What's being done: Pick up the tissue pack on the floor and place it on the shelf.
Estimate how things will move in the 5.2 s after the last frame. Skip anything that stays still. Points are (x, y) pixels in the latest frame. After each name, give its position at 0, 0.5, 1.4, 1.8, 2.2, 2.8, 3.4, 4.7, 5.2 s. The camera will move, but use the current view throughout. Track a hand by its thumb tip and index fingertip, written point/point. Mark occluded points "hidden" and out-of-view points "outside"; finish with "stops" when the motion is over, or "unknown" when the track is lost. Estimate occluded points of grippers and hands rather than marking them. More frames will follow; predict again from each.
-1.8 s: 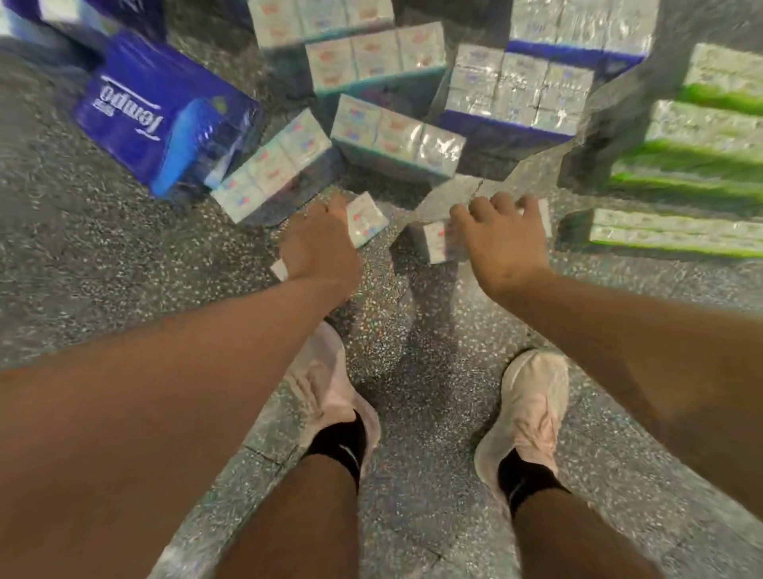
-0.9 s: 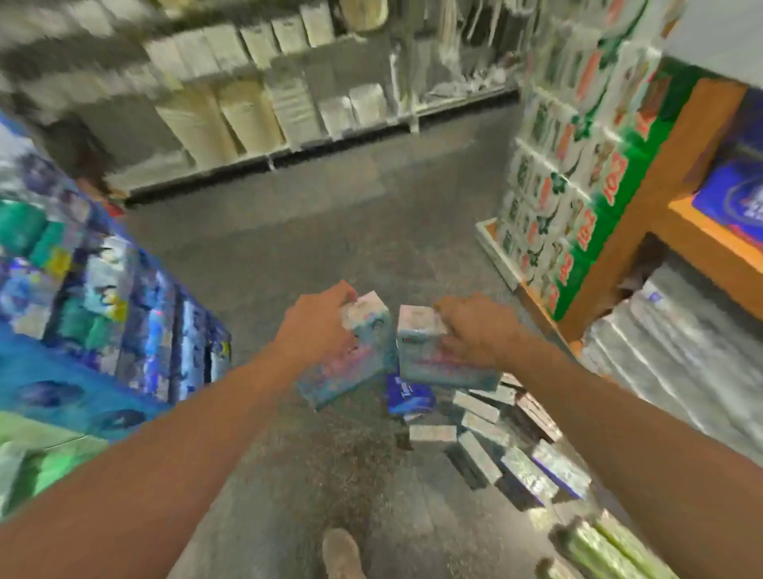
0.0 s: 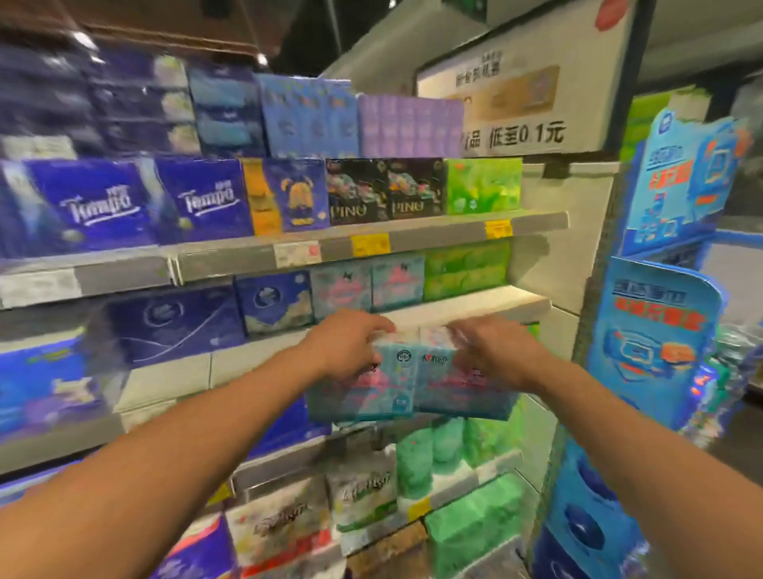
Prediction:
light blue and pink tissue pack: (361, 382) (347, 303) (350, 295) (350, 293) (346, 286) stops
light blue and pink tissue pack: (465, 377) (425, 291) (411, 281) stops
left hand: (381, 357)/(395, 325) (354, 302)/(364, 276) (354, 293)/(347, 292) (355, 296)/(346, 298) (407, 304)/(394, 285) outside/(743, 494) unknown
right hand: (455, 356)/(457, 336) (419, 296)/(411, 271) (407, 280)/(401, 269) (412, 285)/(412, 275) (433, 311)/(428, 279) outside unknown

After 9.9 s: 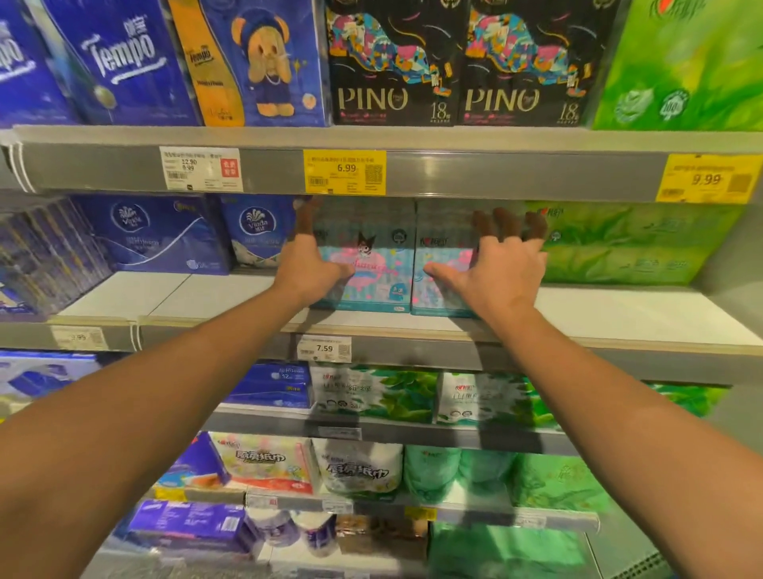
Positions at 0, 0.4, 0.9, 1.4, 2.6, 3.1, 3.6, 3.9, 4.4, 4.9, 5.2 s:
light blue and pink tissue pack: (361, 257) (349, 267) stops
light blue and pink tissue pack: hidden hidden hidden hidden hidden hidden hidden hidden outside (201, 326) (320, 281)
light blue and pink tissue pack: hidden hidden hidden hidden hidden hidden hidden hidden hidden (408, 352) (451, 285)
left hand: (356, 268)/(321, 225) (383, 315)/(388, 258) outside unknown
right hand: (428, 260)/(488, 259) (438, 302)/(471, 251) outside unknown

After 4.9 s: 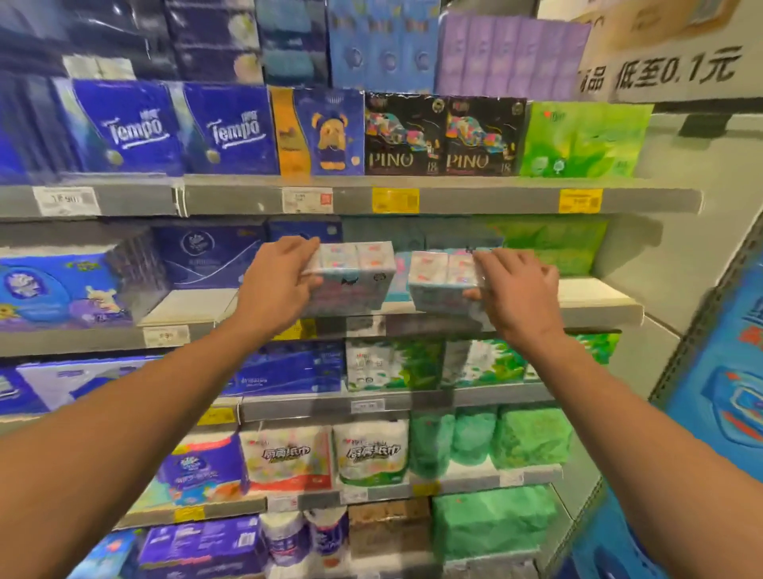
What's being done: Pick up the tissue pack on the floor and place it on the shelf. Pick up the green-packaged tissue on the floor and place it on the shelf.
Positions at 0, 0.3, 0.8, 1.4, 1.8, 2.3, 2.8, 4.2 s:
light blue and pink tissue pack: (346, 278) (381, 267) (384, 271) (384, 272) (385, 272) (392, 277) stops
light blue and pink tissue pack: (457, 284) (461, 262) (466, 267) (471, 269) stops
left hand: (319, 277)/(313, 239) (357, 262)/(353, 238) (393, 289)/(369, 241) (397, 273)/(342, 239) (395, 271)/(348, 247) (408, 315)/(385, 275) outside/(649, 519) unknown
right hand: (466, 294)/(477, 260) (474, 259)/(478, 236) (464, 266)/(493, 237) (462, 279)/(513, 240) (462, 278)/(499, 256) (468, 307)/(520, 274) outside unknown

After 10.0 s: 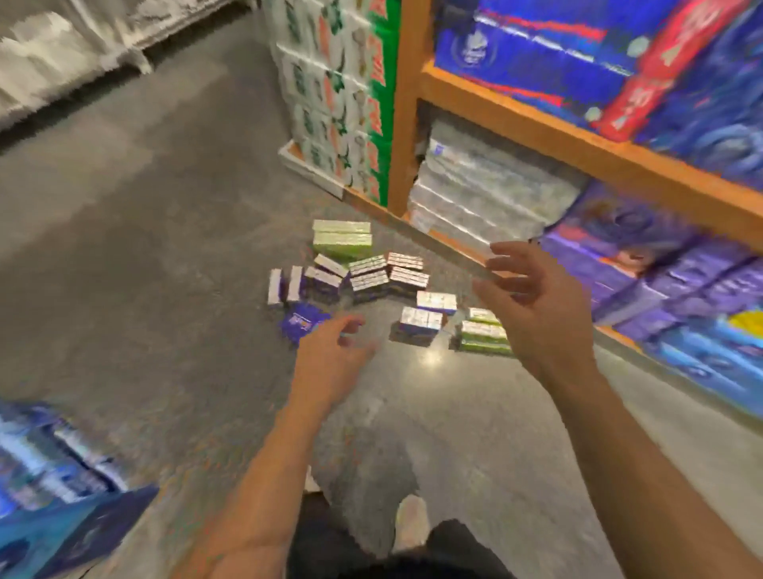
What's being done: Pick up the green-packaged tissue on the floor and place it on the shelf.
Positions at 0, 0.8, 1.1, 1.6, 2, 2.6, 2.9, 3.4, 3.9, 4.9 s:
long green tissue pack: (491, 333) (491, 333) (504, 333) (513, 304) (511, 198) (342, 83) outside hidden hidden hidden
left hand: (371, 348)/(365, 326) (501, 285)/(492, 278) (481, 338)/(471, 321) (512, 291)/(510, 283) (526, 166)/(534, 149) (314, 8)/outside unknown
right hand: (471, 283)/(485, 251) (534, 272)/(544, 269) (511, 328)/(521, 324) (514, 307)/(531, 282) (512, 198)/(519, 189) (379, 66)/(347, 66) unknown

